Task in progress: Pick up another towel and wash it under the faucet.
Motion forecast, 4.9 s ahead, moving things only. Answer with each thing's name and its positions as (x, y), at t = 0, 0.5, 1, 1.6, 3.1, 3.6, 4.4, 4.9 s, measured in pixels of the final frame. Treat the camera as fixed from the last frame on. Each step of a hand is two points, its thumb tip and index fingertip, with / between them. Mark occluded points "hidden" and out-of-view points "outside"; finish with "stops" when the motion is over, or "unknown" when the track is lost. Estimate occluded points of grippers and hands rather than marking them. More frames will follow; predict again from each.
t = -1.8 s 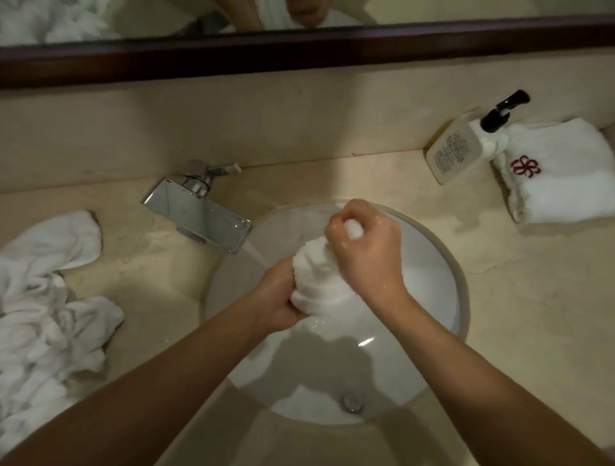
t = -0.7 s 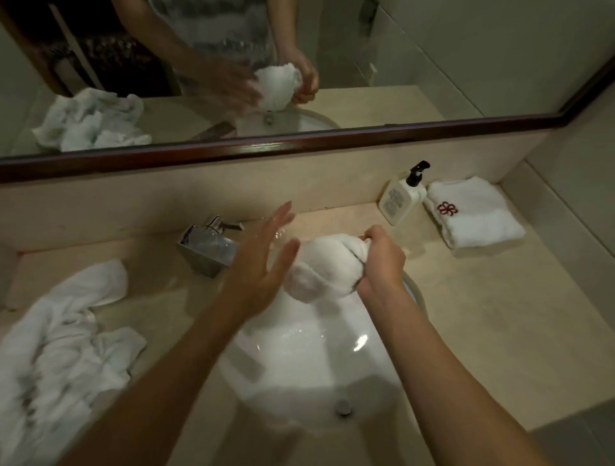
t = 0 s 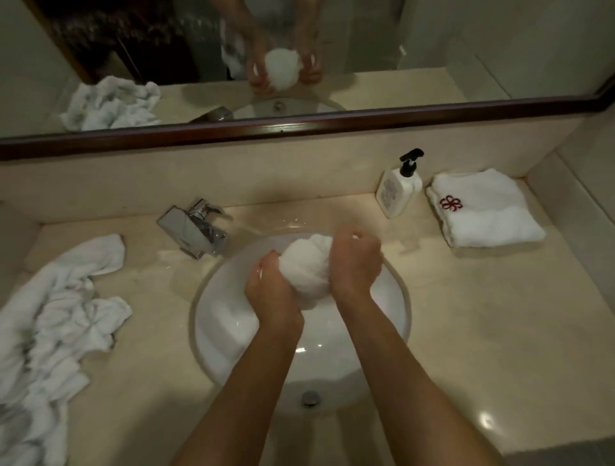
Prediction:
white towel with red flower logo: (307, 267) (309, 280) (315, 287) (356, 289) outside outside outside outside
left hand: (278, 257)/(286, 254) (305, 274)/(317, 267) (302, 260)/(326, 275) (326, 300)/(308, 229) outside outside outside outside
right hand: (347, 227)/(336, 243) (321, 218)/(324, 231) (345, 232)/(344, 249) (401, 261)/(370, 272) outside outside outside outside

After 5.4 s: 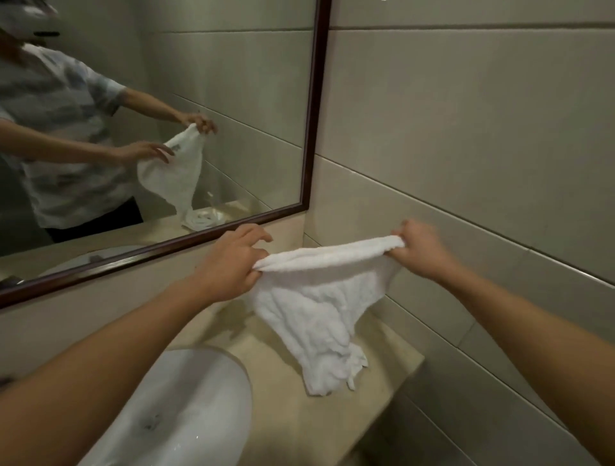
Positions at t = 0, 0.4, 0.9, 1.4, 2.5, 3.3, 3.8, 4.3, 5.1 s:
white towel with red flower logo: (322, 306) (322, 302) (324, 349) (330, 321) (322, 353) (332, 387) (332, 383) (330, 381) (320, 377)
left hand: (256, 272)/(260, 267) (265, 250)/(238, 260) (302, 318)/(297, 316) (296, 315)/(297, 314) (295, 343)/(286, 335) (314, 331)/(310, 328) (282, 329)/(285, 335) (290, 329)/(285, 336) (278, 328)/(281, 322)
right hand: (378, 249)/(395, 254) (397, 239)/(415, 243) (357, 308)/(363, 302) (375, 291)/(367, 289) (359, 340)/(359, 327) (372, 328)/(367, 311) (308, 350)/(314, 348) (303, 343)/(308, 346) (286, 326)/(280, 322)

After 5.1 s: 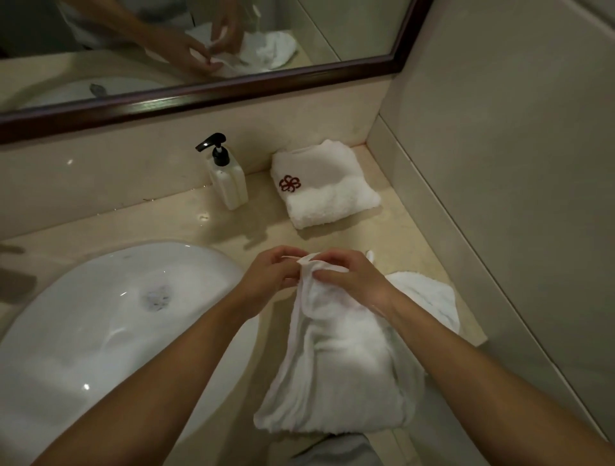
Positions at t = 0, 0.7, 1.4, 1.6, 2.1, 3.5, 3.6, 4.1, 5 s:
white towel with red flower logo: (344, 354) (347, 348) (357, 363) (355, 362) (352, 357) (348, 355) (346, 355) (348, 309) (378, 287)
left hand: (303, 267)/(309, 258) (284, 252)/(307, 257) (381, 292)/(372, 269) (382, 297)/(372, 259) (360, 277)/(341, 285) (351, 265)/(343, 276) (351, 265)/(343, 274) (297, 190)/(295, 188) (426, 256)/(414, 258)
right hand: (315, 271)/(308, 262) (388, 258)/(392, 257) (375, 283)/(374, 274) (378, 288)/(376, 280) (374, 267)/(377, 267) (360, 257)/(361, 254) (363, 261)/(364, 256) (428, 234)/(430, 226) (452, 249)/(453, 250)

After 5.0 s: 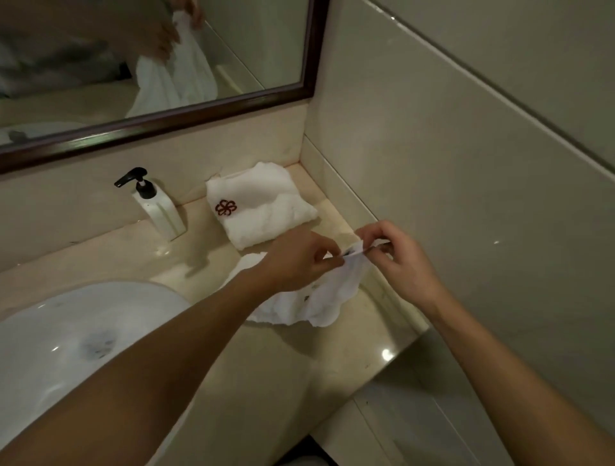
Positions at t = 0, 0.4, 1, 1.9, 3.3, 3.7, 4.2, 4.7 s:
white towel with red flower logo: (307, 293) (308, 292) (303, 260) (302, 272) (316, 199) (293, 276) (300, 204) (300, 254)
left hand: (346, 257)/(339, 261) (329, 247)/(333, 254) (221, 207)/(217, 180) (100, 113)/(93, 136) (81, 51)/(79, 66) (95, 89)/(76, 108) (73, 114)/(82, 123) (94, 49)/(102, 72)
right hand: (368, 247)/(364, 248) (349, 248)/(349, 248) (421, 181)/(409, 173) (557, 136)/(549, 137) (549, 115)/(537, 131) (494, 173)/(511, 179) (533, 147)/(505, 151) (546, 98)/(519, 116)

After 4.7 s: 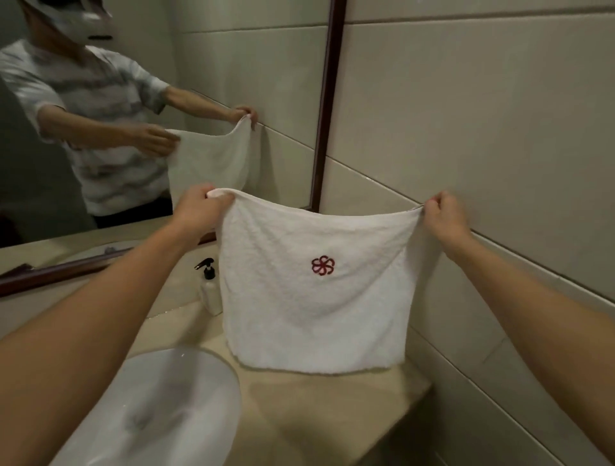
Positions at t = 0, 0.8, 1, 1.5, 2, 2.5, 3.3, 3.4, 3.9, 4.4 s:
white towel with red flower logo: (317, 288) (311, 285) (310, 274) (311, 321) (312, 299) (323, 301) (318, 274) (318, 270) (321, 259) (322, 385)
left hand: (233, 195)/(233, 203) (223, 205)/(220, 211) (206, 208)/(212, 206) (294, 220)/(286, 185) (322, 246)/(324, 192) (274, 281)/(262, 287) (270, 220)/(277, 229) (269, 210)/(279, 214) (275, 200)/(284, 204) (281, 370)/(276, 384)
right hand: (429, 202)/(423, 211) (398, 235)/(401, 241) (392, 228)/(390, 226) (321, 248)/(323, 250) (312, 245)/(307, 235) (325, 240)/(325, 238) (346, 219)/(355, 221) (351, 216)/(359, 218) (354, 205)/(376, 205) (350, 373)/(354, 373)

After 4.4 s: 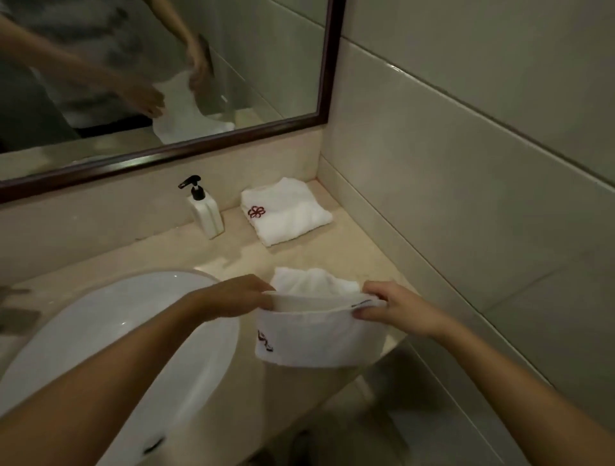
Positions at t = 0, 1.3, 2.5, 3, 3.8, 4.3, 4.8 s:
white towel with red flower logo: (319, 322) (319, 312) (303, 234) (283, 214) (288, 202) stops
left hand: (275, 304)/(271, 316) (297, 263)/(281, 256) (264, 199)/(261, 207) (255, 197)/(240, 196) (212, 228)/(210, 235) (59, 332)/(58, 342) outside
right hand: (352, 310)/(356, 309) (339, 276)/(367, 275) (306, 193)/(318, 196) (294, 182)/(303, 171) (241, 221)/(246, 226) (83, 328)/(92, 332) outside

